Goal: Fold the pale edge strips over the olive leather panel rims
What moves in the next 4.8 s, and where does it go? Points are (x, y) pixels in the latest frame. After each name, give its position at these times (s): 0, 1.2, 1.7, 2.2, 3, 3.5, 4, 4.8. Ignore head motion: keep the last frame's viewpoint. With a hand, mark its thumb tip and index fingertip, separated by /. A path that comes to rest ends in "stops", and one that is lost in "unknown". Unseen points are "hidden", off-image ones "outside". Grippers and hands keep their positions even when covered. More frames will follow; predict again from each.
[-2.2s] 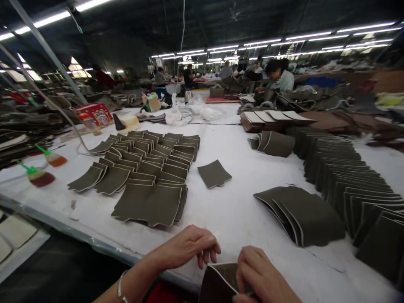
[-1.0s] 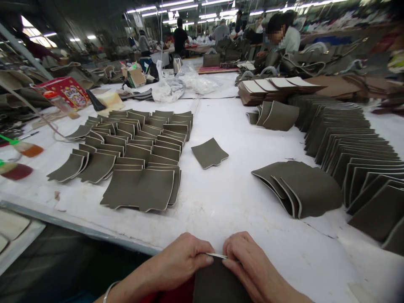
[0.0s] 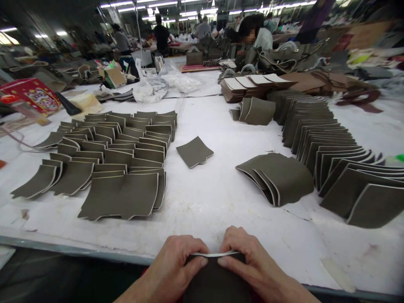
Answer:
olive leather panel: (215, 279) (223, 280) (227, 234) (295, 183) (289, 178) stops
olive leather panel: (194, 152) (194, 152) (194, 152) (195, 148) (215, 206) (219, 216) (212, 237) (224, 244)
left hand: (203, 261)/(211, 269) (216, 256)/(215, 271) (213, 218)/(212, 229) (198, 161)/(196, 152) (203, 227)/(213, 214) (203, 234)/(213, 224) (202, 213)/(208, 210) (212, 235)/(219, 240)
right hand: (219, 256)/(226, 264) (226, 256)/(232, 271) (252, 230)/(245, 235) (291, 180)/(294, 170) (226, 195)/(234, 207) (255, 192)/(254, 199) (228, 219)/(232, 224) (214, 184)/(204, 177)

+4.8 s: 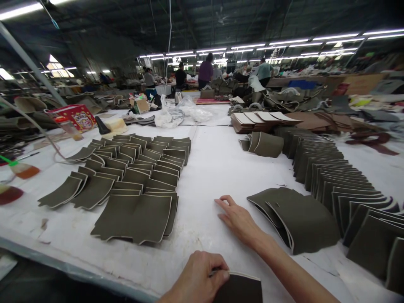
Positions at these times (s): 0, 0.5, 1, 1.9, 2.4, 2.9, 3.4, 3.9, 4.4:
olive leather panel: (239, 290) (219, 288) (226, 297) (221, 284) (220, 284) outside outside (211, 302) (214, 298)
left hand: (224, 277)/(232, 284) (211, 269)/(210, 282) (219, 269)/(222, 277) (213, 268)/(216, 276) (216, 256)/(214, 263) (223, 277)/(225, 282) (217, 272)/(217, 280) (220, 279)/(217, 282) (221, 287)/(221, 290)

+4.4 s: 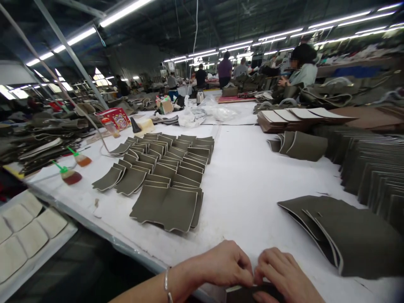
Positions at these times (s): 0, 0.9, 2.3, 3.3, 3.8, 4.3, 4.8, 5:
olive leather panel: (246, 295) outside outside outside outside (325, 275) (370, 238) (365, 237)
small stack of olive leather panels: (333, 237) (333, 237) (333, 237) (333, 237) (333, 237) (333, 237) (343, 241) (339, 240)
left hand: (251, 288)/(251, 290) (254, 274)/(253, 293) (254, 302)/outside outside (251, 294)/outside (304, 220)/(295, 234) (332, 207)/(297, 199) (341, 208)/(303, 204)
right hand: (259, 290)/(257, 286) outside (266, 297)/outside outside outside unknown

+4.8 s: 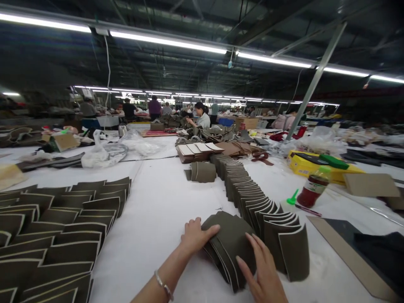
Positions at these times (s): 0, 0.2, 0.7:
olive leather panel: (235, 242) (234, 242) (228, 253)
left hand: (215, 226)/(201, 226) (219, 225)/(205, 229) (223, 250)/(206, 231)
right hand: (244, 257)/(247, 237) (238, 251)/(251, 228) (226, 241)/(232, 214)

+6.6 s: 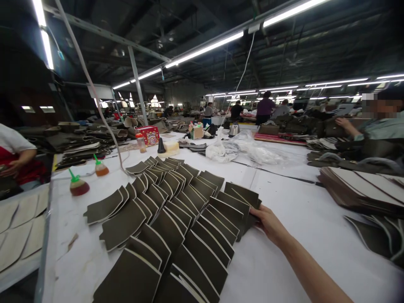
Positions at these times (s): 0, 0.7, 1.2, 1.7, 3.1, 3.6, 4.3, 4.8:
bunch of overlapping olive leather panels: (215, 236) (230, 299) outside stops
right hand: (245, 204)/(244, 206) (276, 299)/(264, 289) unknown

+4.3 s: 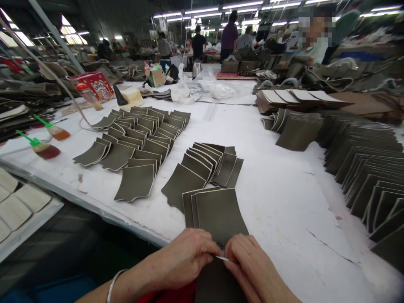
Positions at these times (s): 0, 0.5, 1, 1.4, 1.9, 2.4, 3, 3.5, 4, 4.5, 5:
olive leather panel: (216, 282) (224, 284) (231, 288) (237, 277) (234, 257) (325, 191) (293, 197) stops
olive leather panel: (221, 214) (221, 214) (221, 214) (221, 214) (221, 214) (224, 216) (231, 243) (224, 263) (218, 268) (222, 271) (213, 273)
left hand: (212, 258)/(225, 267) (211, 261)/(226, 271) (223, 267)/(223, 274) (219, 253)/(219, 265) (217, 232)/(217, 242) (206, 202)/(208, 195) (223, 214)/(221, 220) (214, 240)/(221, 245) (218, 241)/(218, 244) (219, 244)/(216, 246) (220, 241)/(213, 244)
right hand: (228, 258)/(231, 269) (230, 262)/(227, 271) (251, 264)/(257, 286) (254, 265)/(255, 274) unknown

